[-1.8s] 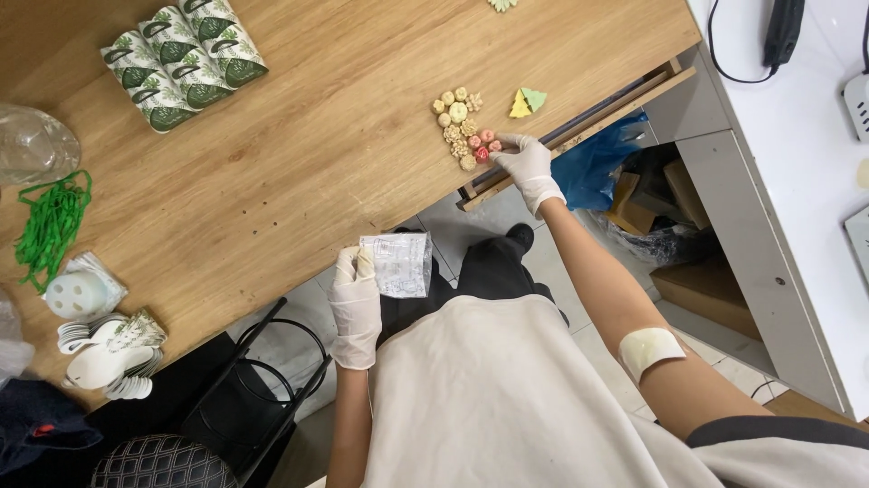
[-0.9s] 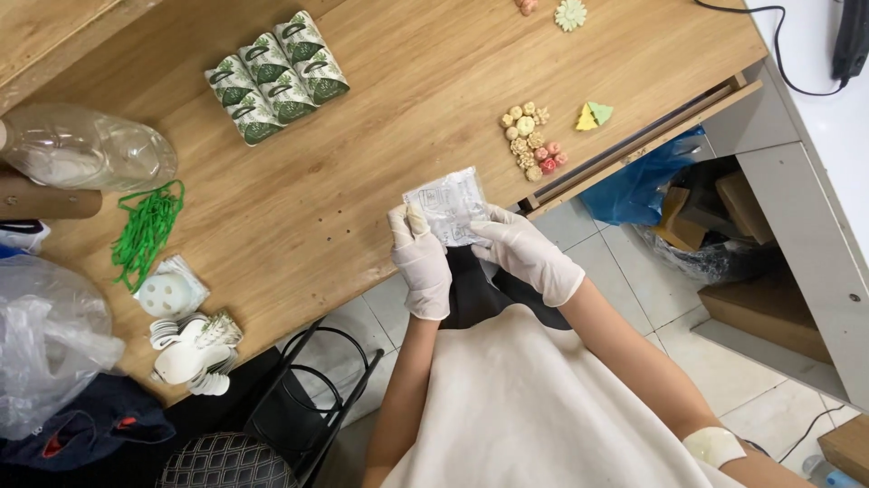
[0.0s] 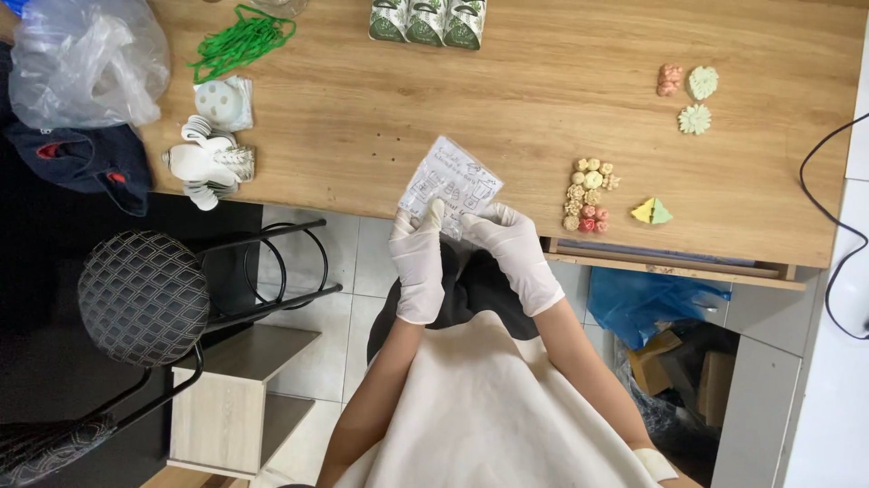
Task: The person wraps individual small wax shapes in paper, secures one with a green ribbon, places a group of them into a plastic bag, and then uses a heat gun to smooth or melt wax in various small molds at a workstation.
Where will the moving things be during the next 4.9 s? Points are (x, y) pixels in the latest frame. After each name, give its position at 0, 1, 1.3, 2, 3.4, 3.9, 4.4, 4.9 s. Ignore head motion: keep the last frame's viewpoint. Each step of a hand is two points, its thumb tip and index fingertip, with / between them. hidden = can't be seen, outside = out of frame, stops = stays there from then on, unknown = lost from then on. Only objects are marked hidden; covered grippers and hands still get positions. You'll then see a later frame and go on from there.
small plastic bag with printed paper: (449, 187) (322, 156) (270, 146) (263, 97) (280, 95) hidden hidden hidden
round pale blue mold with holes: (217, 102) (217, 102) (217, 102) (266, 110) (238, 96) (270, 107) (275, 133) (252, 137)
left hand: (436, 201)/(432, 187) (308, 167)/(283, 131) (255, 128)/(259, 131) (271, 115)/(250, 87) (242, 100)/(231, 81) (281, 111)/(269, 106) (293, 138)/(273, 133) (403, 221)/(404, 179)
right hand: (469, 219)/(470, 216) (333, 136)/(338, 114) (268, 119)/(269, 115) (268, 76)/(256, 75) (275, 92)/(273, 84) (275, 76)/(264, 82) (379, 160)/(379, 168) (490, 300)/(518, 276)

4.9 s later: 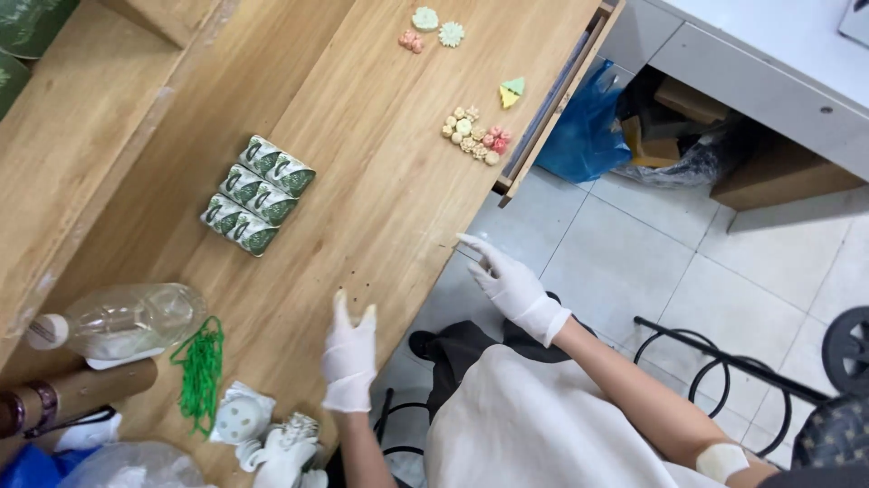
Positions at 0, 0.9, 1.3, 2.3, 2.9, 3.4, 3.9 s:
left hand: (372, 310)/(339, 292) (475, 172)/(464, 141) (462, 162)/(456, 149) (453, 137)/(452, 102) (476, 138)/(475, 101) (503, 158)/(486, 137) (539, 163)/(509, 137)
right hand: (470, 270)/(463, 237) (607, 127)/(601, 104) (588, 103)/(580, 83) (609, 77)/(597, 62) (614, 86)/(600, 77) (608, 91)/(592, 88) (597, 110)/(583, 110)

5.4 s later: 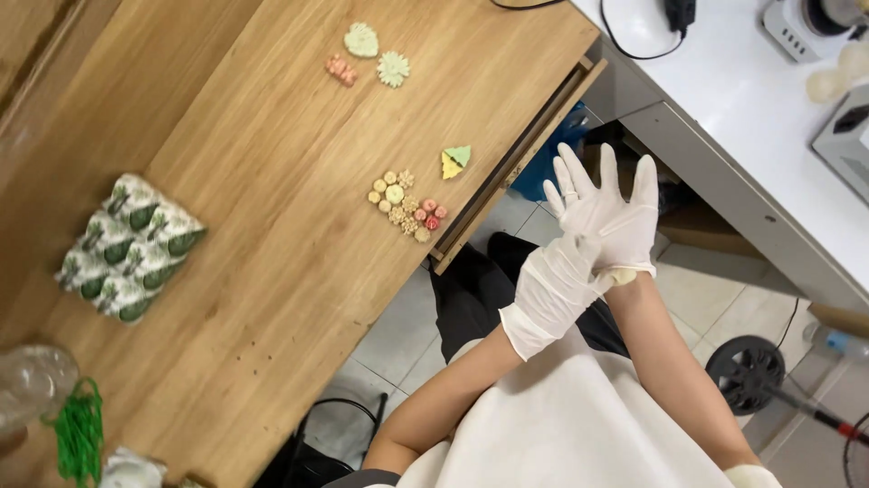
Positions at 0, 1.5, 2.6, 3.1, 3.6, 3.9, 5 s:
square mold with green wax: hidden (855, 191) (855, 191) (855, 191) (855, 191) (868, 165) outside
left hand: (619, 271)/(595, 248) outside outside outside outside outside outside
right hand: (652, 160)/(603, 136) outside outside outside outside outside outside

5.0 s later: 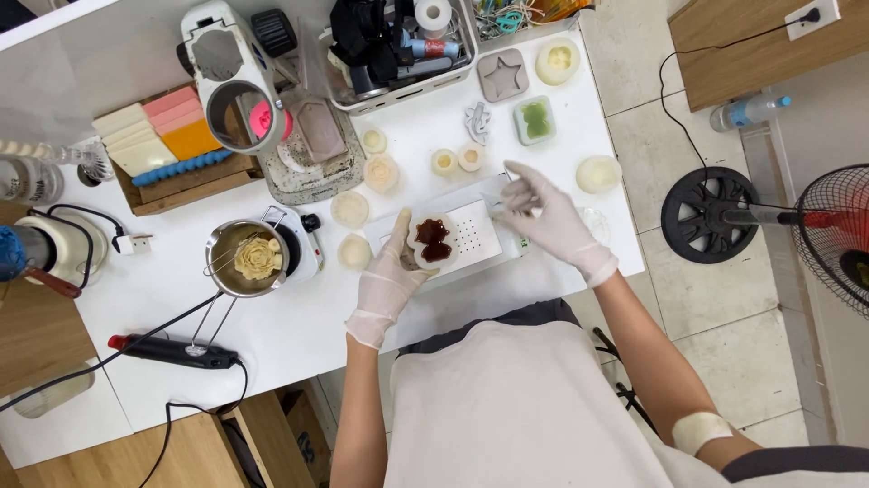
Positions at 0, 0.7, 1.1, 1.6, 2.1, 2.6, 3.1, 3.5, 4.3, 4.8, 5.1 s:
silicone mold with dark brown wax: (433, 240) (407, 284) (411, 281) (513, 210) (653, 126) (699, 70) (712, 43) (719, 35) (703, 42) (704, 49) (711, 59)
left hand: (435, 274)/(402, 207) (427, 283)/(402, 218) (433, 276)/(413, 212) (500, 241)/(469, 175) (585, 187)/(568, 116) (610, 153)/(595, 94) (622, 138)/(604, 85) (624, 140)/(602, 85) (583, 213)/(550, 134) (557, 228)/(522, 158) (559, 239)/(521, 173)
right hand: (512, 202)/(523, 151) (438, 282)/(441, 215) (438, 281)/(435, 223) (510, 242)/(501, 177) (602, 186)/(602, 120) (626, 148)/(626, 87) (633, 128)/(633, 76) (633, 133)/(630, 76) (625, 135)/(619, 78) (626, 131)/(626, 75) (634, 136)/(640, 76)

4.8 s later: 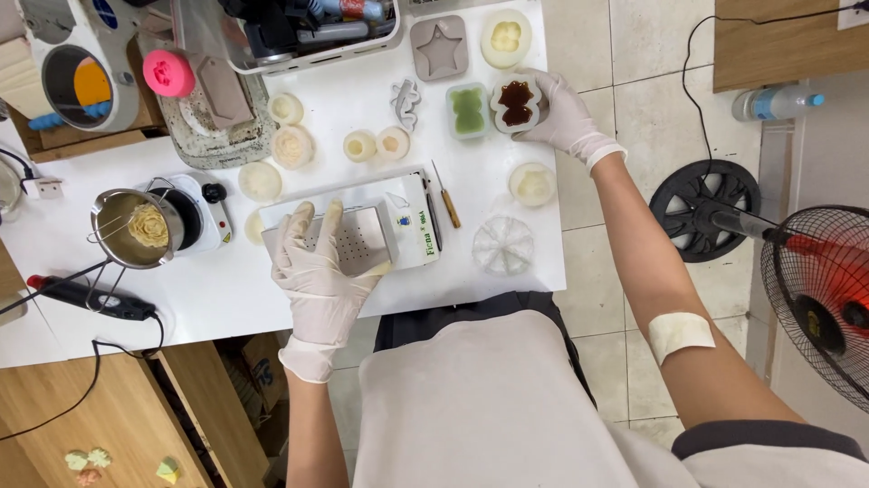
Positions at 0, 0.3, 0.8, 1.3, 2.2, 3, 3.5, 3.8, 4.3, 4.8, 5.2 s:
silicone mold with dark brown wax: (515, 103) (529, 109) (536, 97) stops
round translucent cream mold: (532, 184) (532, 184) (532, 184) (548, 148) (548, 156) (548, 156) (548, 156) (548, 156) (558, 143) (550, 145) (550, 141)
round yellow mold with flower cavity: (506, 38) (506, 38) (506, 38) (506, 38) (536, 46) (548, 103) (506, 162) (502, 153) stops
left hand: (386, 268)/(336, 203) (390, 277)/(339, 216) (380, 280)/(323, 227) (351, 311)/(288, 272) (363, 297)/(302, 252) (356, 290)/(299, 248) (381, 280)/(328, 235) (382, 285)/(330, 242) (380, 286)/(329, 240) (385, 283)/(332, 235) (383, 283)/(324, 238)
right hand: (515, 141)/(521, 76) (528, 144)/(539, 76) (560, 161)/(587, 125) (530, 153)/(565, 121) (548, 56)/(584, 25) (532, 126)/(571, 54) (504, 181)/(508, 136) (541, 171)/(591, 109) (533, 156)/(562, 116) (529, 165)/(562, 110) (568, 160)/(596, 119)

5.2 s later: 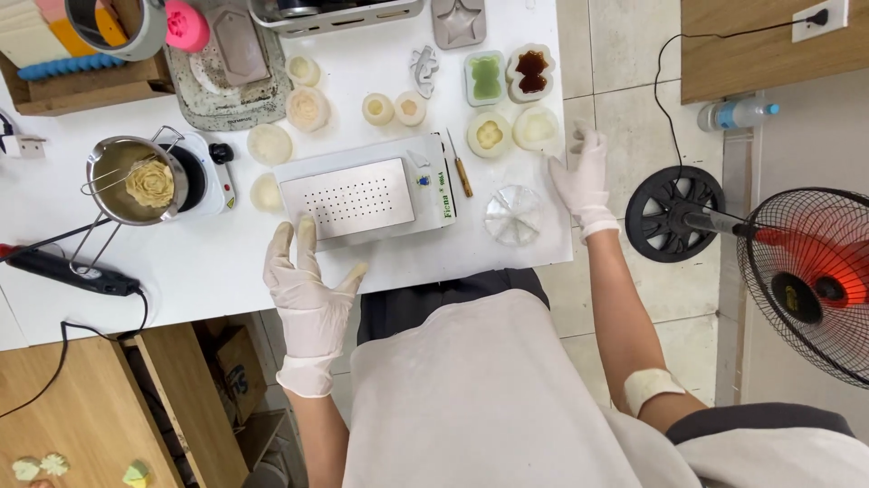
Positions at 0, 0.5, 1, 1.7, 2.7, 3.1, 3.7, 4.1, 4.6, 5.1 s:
small clear triangular mold: hidden hidden hidden hidden hidden (547, 228) (478, 258) (441, 247) (355, 260) (355, 260)
black heat gun with red tip: (71, 271) (71, 271) (71, 271) (71, 271) (71, 271) (71, 271) (71, 271) (71, 271) (84, 305) (201, 425)
left hand: (363, 271)/(304, 218) (334, 300)/(274, 249) (278, 330)/(221, 285) (412, 349)/(379, 298) (291, 309)/(238, 264) (303, 305)/(248, 256) (285, 309)/(236, 271) (84, 293)/(75, 302) (88, 289)/(103, 297) (226, 388)/(199, 332)
right hand: (548, 163)/(574, 124) (576, 184)/(580, 169) (556, 251)/(566, 238) (540, 257)/(538, 239) (588, 247)/(596, 241) (560, 232)/(560, 243) (500, 263)/(512, 264) (456, 250)/(478, 243) (382, 315)/(394, 291) (223, 444)/outside

